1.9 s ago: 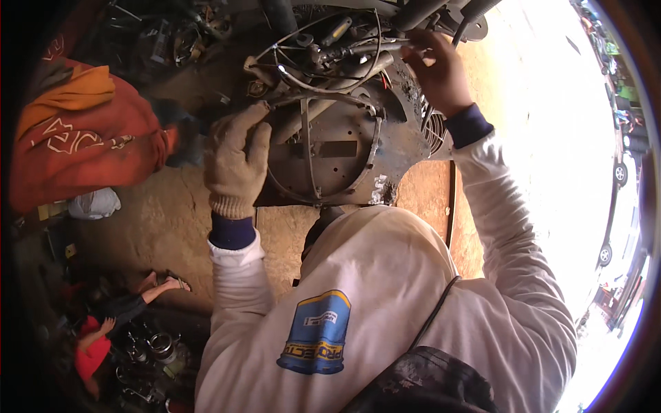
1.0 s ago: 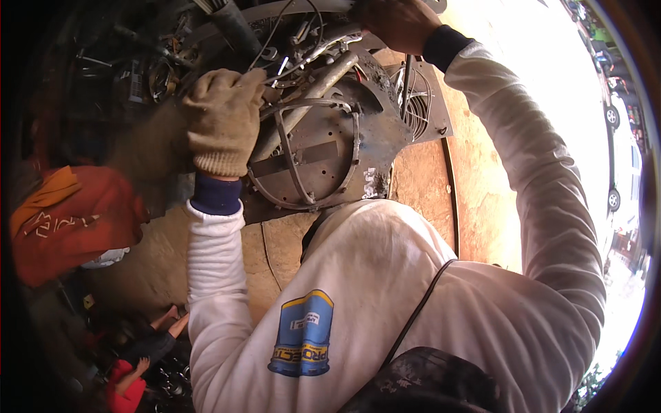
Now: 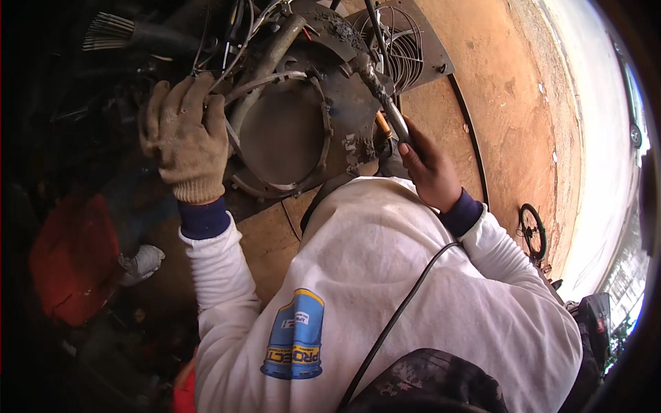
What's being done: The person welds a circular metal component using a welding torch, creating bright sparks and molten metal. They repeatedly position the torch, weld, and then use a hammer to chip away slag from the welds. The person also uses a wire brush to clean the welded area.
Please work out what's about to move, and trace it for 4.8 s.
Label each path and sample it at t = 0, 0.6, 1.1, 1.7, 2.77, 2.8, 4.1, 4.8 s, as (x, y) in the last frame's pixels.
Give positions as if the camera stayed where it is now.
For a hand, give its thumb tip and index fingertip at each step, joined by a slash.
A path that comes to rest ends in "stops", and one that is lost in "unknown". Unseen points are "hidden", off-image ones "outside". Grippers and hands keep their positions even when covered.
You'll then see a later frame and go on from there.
metal-handled hammer: (382, 98) (367, 98) (366, 106) (375, 104) (377, 104) (377, 103) (383, 87) (378, 98)
left hand: (216, 94)/(207, 79) (219, 100)/(209, 84) (219, 100)/(210, 84) (221, 101)/(212, 85) (223, 103)/(214, 86) (223, 103)/(214, 87) (225, 104)/(215, 88) (272, 92)/(278, 72)
right hand: (402, 150)/(402, 121) (376, 150)/(388, 115) (376, 152)/(384, 119) (380, 154)/(390, 126) (391, 152)/(395, 125) (391, 151)/(396, 124) (395, 140)/(401, 108) (404, 147)/(404, 114)

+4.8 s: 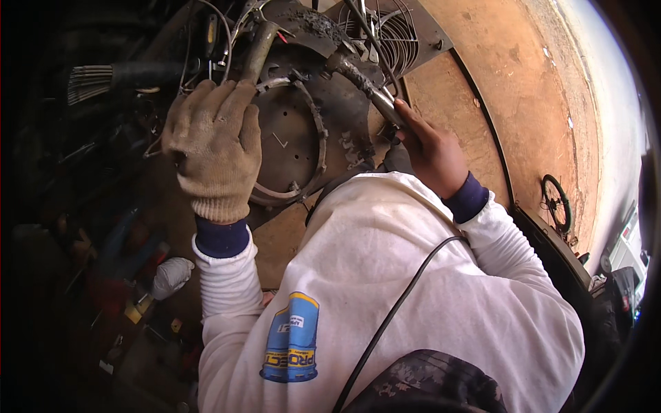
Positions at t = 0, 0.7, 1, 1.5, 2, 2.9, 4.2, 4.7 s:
metal-handled hammer: (370, 90) (365, 99) (358, 108) (360, 95) (378, 74) (365, 96) (427, 57) (440, 38)
left hand: (253, 108)/(253, 89) (249, 100)/(248, 89) (249, 98)/(249, 88) (249, 98)/(251, 89) (249, 94)/(252, 88) (259, 93)/(258, 79) (286, 66)/(286, 59) (291, 75)/(284, 65)
right hand: (404, 138)/(399, 104) (395, 144)/(391, 110) (390, 156)/(382, 125) (386, 141)/(385, 104) (393, 130)/(393, 92) (388, 145)/(389, 112) (443, 110)/(438, 81) (444, 68)/(443, 57)

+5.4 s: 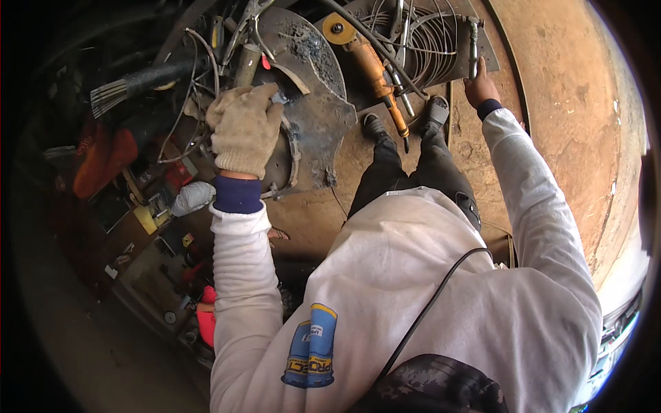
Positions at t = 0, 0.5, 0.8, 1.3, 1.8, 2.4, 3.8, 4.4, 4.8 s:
small flat metal piece: (280, 98) (280, 101) (282, 100) (280, 100) (285, 85) (283, 83) (277, 136) (272, 142) (266, 143)
left hand: (276, 103)/(273, 90) (277, 106)/(273, 96) (277, 105)/(273, 92) (278, 113)/(275, 89) (273, 94)/(275, 86) (283, 84)/(281, 72) (257, 142)/(267, 115) (257, 150)/(265, 127) (258, 149)/(262, 131)
right hand: (465, 77)/(481, 58) (462, 69)/(484, 55) (463, 83)/(481, 68) (466, 89)/(481, 75) (470, 95)/(483, 81) (459, 115)/(470, 103) (458, 96)/(460, 87) (453, 102)/(455, 93) (454, 105)/(456, 96)

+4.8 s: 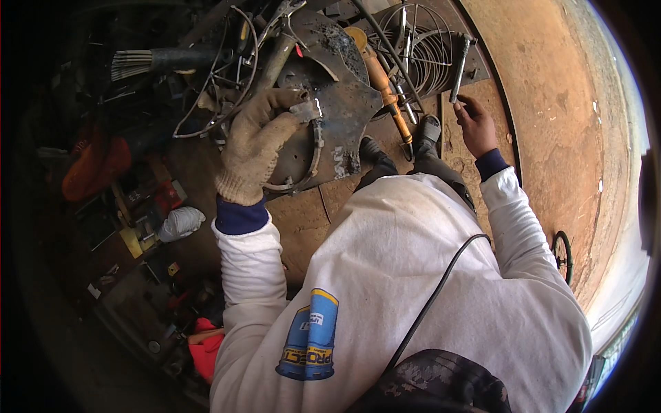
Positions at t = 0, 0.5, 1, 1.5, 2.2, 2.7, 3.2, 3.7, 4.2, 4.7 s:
small flat metal piece: (306, 110) (305, 104) (305, 85) stops
left hand: (296, 116)/(301, 100) (298, 111)/(299, 102) (304, 81)/(297, 76) (297, 84)/(297, 74) (305, 95)/(303, 81) (265, 72)/(275, 65) (301, 91)/(295, 82) (309, 92)/(307, 76) (306, 95)/(303, 76) (295, 99)/(298, 73)
right hand: (455, 105)/(456, 99) (457, 106)/(458, 100) (459, 113)/(461, 109) (462, 114)/(464, 109) stops

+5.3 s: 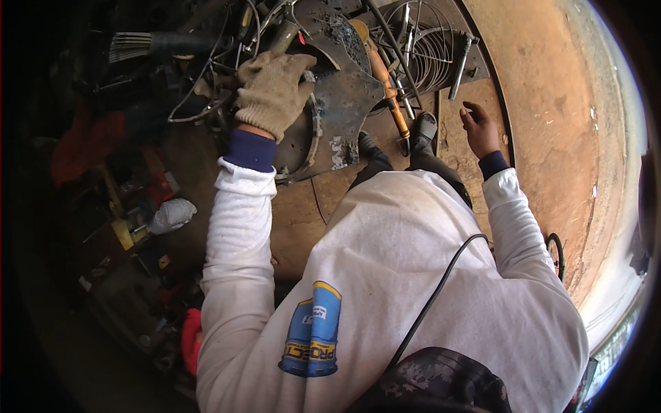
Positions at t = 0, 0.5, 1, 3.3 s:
left hand: (309, 82)/(311, 63) (309, 79)/(308, 61) (297, 88)/(300, 63) (260, 109)/(257, 101)
right hand: (461, 112)/(463, 106) (460, 108)/(462, 102) (463, 108)/(465, 102) (498, 173)/(504, 157)

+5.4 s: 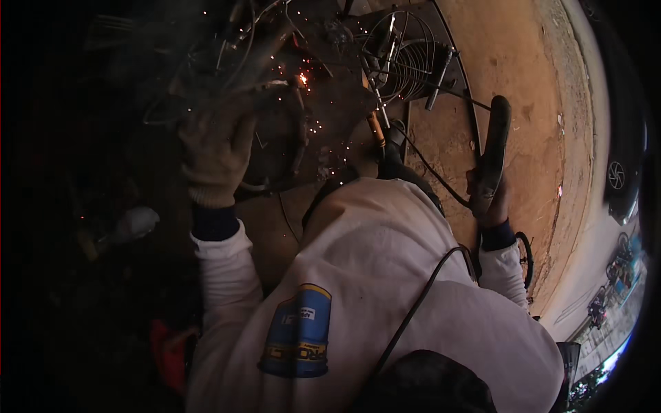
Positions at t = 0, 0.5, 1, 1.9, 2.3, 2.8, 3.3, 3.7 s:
welding electrode holder with rod: (495, 153) (483, 158) (494, 165) (477, 166) (474, 164) (472, 163) stops
left hand: (248, 115)/(251, 106) (271, 107)/(269, 100) (290, 89)/(295, 82) (280, 90)/(287, 68) (286, 92)/(294, 82) (288, 91)/(294, 83) (287, 91)/(293, 83) (285, 92)/(287, 83)
right hand: (491, 164)/(477, 160) (463, 176)/(472, 161) (469, 180)/(478, 169) (464, 183)/(468, 168) (456, 183)/(464, 167) (456, 182)/(463, 167) stops

